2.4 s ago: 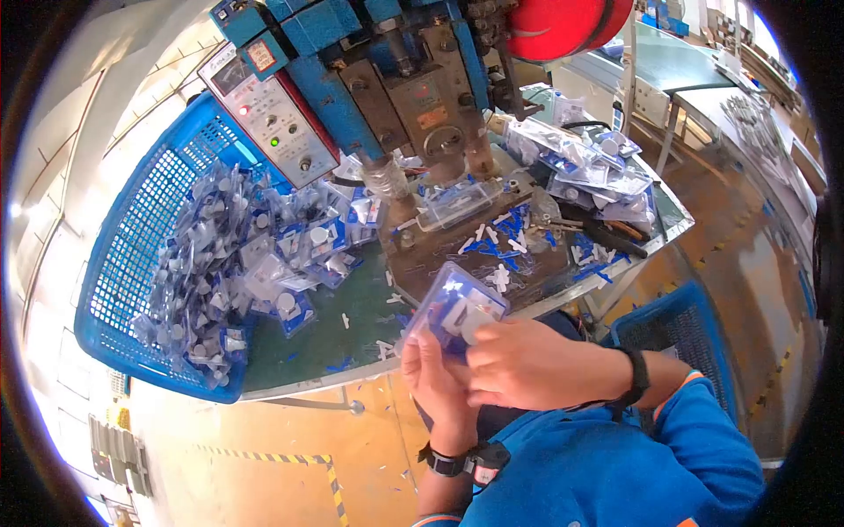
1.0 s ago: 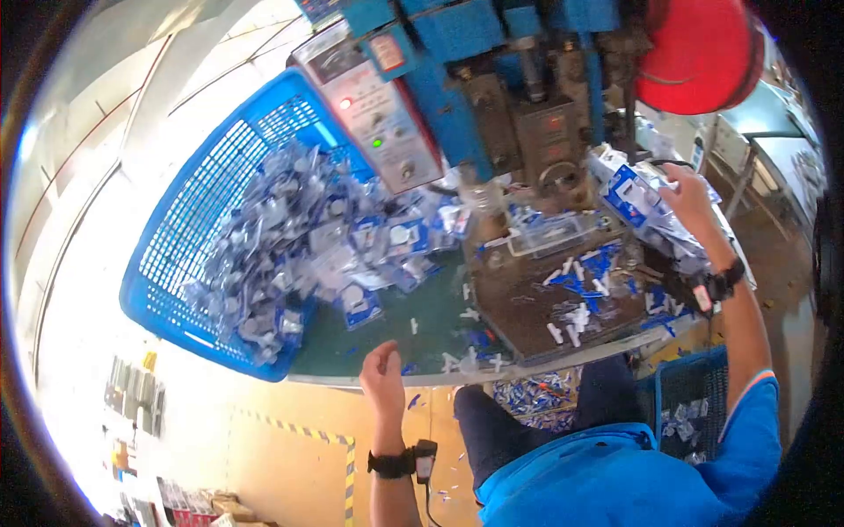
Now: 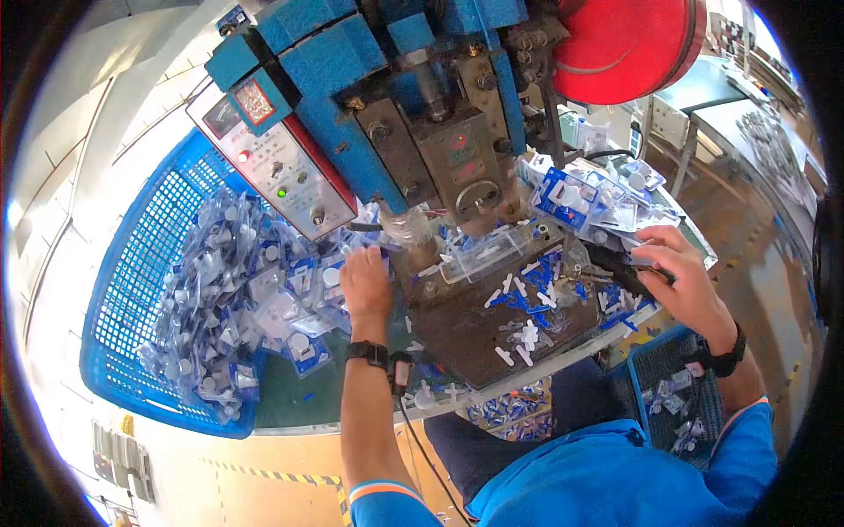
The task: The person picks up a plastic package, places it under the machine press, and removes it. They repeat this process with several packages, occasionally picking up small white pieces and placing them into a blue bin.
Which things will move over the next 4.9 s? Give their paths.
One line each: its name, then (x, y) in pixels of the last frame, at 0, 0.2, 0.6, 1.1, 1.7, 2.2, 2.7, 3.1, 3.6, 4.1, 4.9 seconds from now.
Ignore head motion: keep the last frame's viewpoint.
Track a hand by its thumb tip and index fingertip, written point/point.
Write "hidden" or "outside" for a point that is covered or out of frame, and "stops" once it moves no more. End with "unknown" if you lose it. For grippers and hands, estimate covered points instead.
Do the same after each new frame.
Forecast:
blue-carded plastic blister package: hidden (345, 259) (335, 313) (461, 352) (518, 292) (499, 268) (496, 266) (495, 266) (494, 267) (492, 255) (481, 331)
left hand: (377, 262)/(373, 256) (356, 275)/(352, 265) (345, 336)/(344, 314) (421, 355)/(424, 329) (511, 345)/(489, 312) (490, 319)/(493, 298) (489, 317)/(491, 295) (490, 318)/(491, 294) (491, 319)/(491, 295) (487, 313)/(489, 287) (484, 348)/(470, 324)
right hand: (646, 279)/(637, 254) (646, 283)/(638, 258) (613, 305)/(604, 288) (566, 364)/(550, 334) (558, 304)/(544, 289) (538, 298)/(527, 284) (535, 294)/(525, 279) (533, 293)/(526, 279) (534, 294)/(526, 280) (538, 287)/(527, 275) (557, 352)/(546, 328)

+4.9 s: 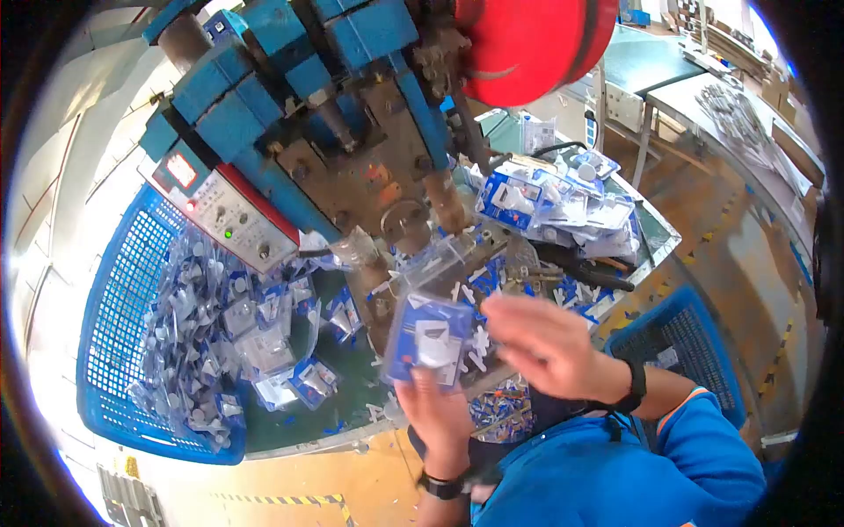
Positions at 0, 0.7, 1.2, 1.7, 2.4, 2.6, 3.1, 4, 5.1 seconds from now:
blue-carded plastic blister package: (429, 343) (448, 378) (454, 385) (463, 403) (455, 400) (457, 404) (455, 410) (640, 357) hidden
blue-carded plastic blister package: (313, 382) (313, 382) (313, 382) (313, 382) (313, 382) (313, 382) (313, 382) (313, 382) (445, 288)
left hand: (432, 359)/(418, 336) (446, 418)/(436, 383) (445, 420)/(427, 379) (441, 426)/(424, 385) (430, 429)/(412, 388) (431, 436)/(413, 393) (443, 443)/(413, 402) (353, 397)/(324, 394) (447, 329)/(444, 315)
right hand: (499, 357)/(481, 336) (461, 366)/(468, 352) (466, 365)/(467, 354) (481, 394)/(465, 378) (471, 388)/(474, 370) (469, 391)/(472, 374) (465, 398)/(470, 385) (651, 354)/(644, 324) (499, 307)/(487, 297)

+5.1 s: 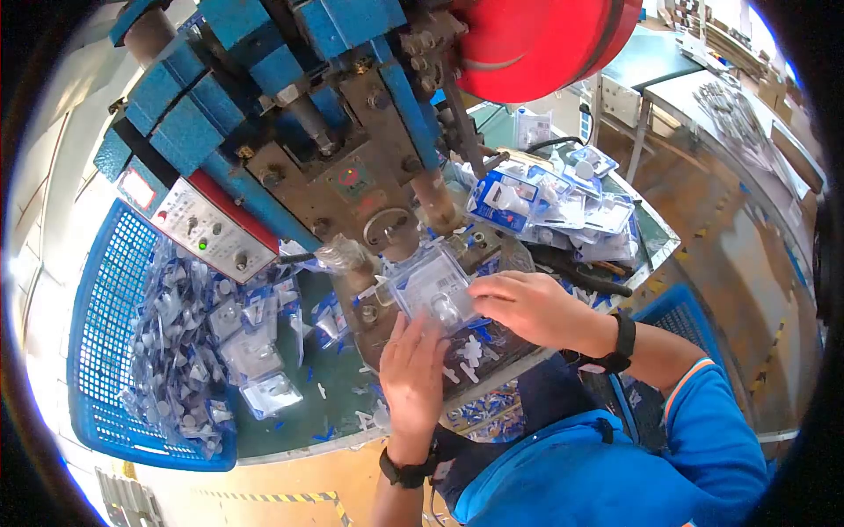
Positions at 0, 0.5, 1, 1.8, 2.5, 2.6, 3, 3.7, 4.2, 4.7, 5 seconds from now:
blue-carded plastic blister package: (435, 291) (433, 288) (433, 287) (431, 285) (428, 278) (430, 280) (403, 324) (449, 410) (432, 399) (435, 401) (428, 400)
left hand: (437, 340)/(434, 326) (433, 336)/(427, 313) (434, 335)/(424, 312) (433, 335)/(424, 312) (428, 320)/(425, 306) (429, 319)/(429, 307) (386, 381)/(384, 373) (407, 424)/(424, 402) (418, 434)/(430, 422) (411, 453)/(422, 425) (402, 466)/(413, 439)
right hand: (492, 317)/(480, 307) (480, 308)/(474, 298) (478, 308)/(473, 295) (483, 312)/(475, 303) (476, 303)/(473, 295) (476, 301)/(474, 295) (467, 361)/(459, 339) (484, 421)/(470, 399) (454, 439)/(452, 427) (440, 443)/(443, 436) (429, 447)/(428, 438)

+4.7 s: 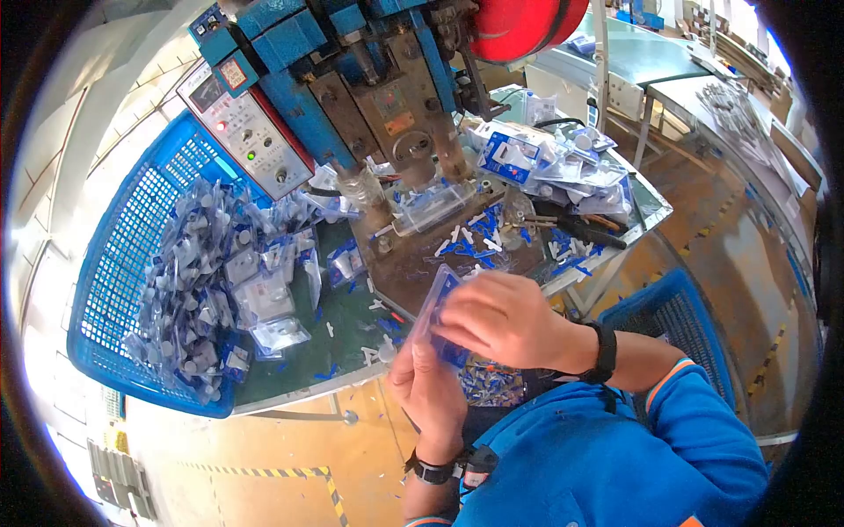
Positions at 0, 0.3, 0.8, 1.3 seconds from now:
left hand: (418, 346)/(430, 320) (408, 357)/(422, 329) (396, 356)/(414, 328) (370, 342)/(394, 308)
right hand: (446, 339)/(450, 322) (436, 337)/(437, 315) (435, 348)/(434, 332) (478, 350)/(481, 325)

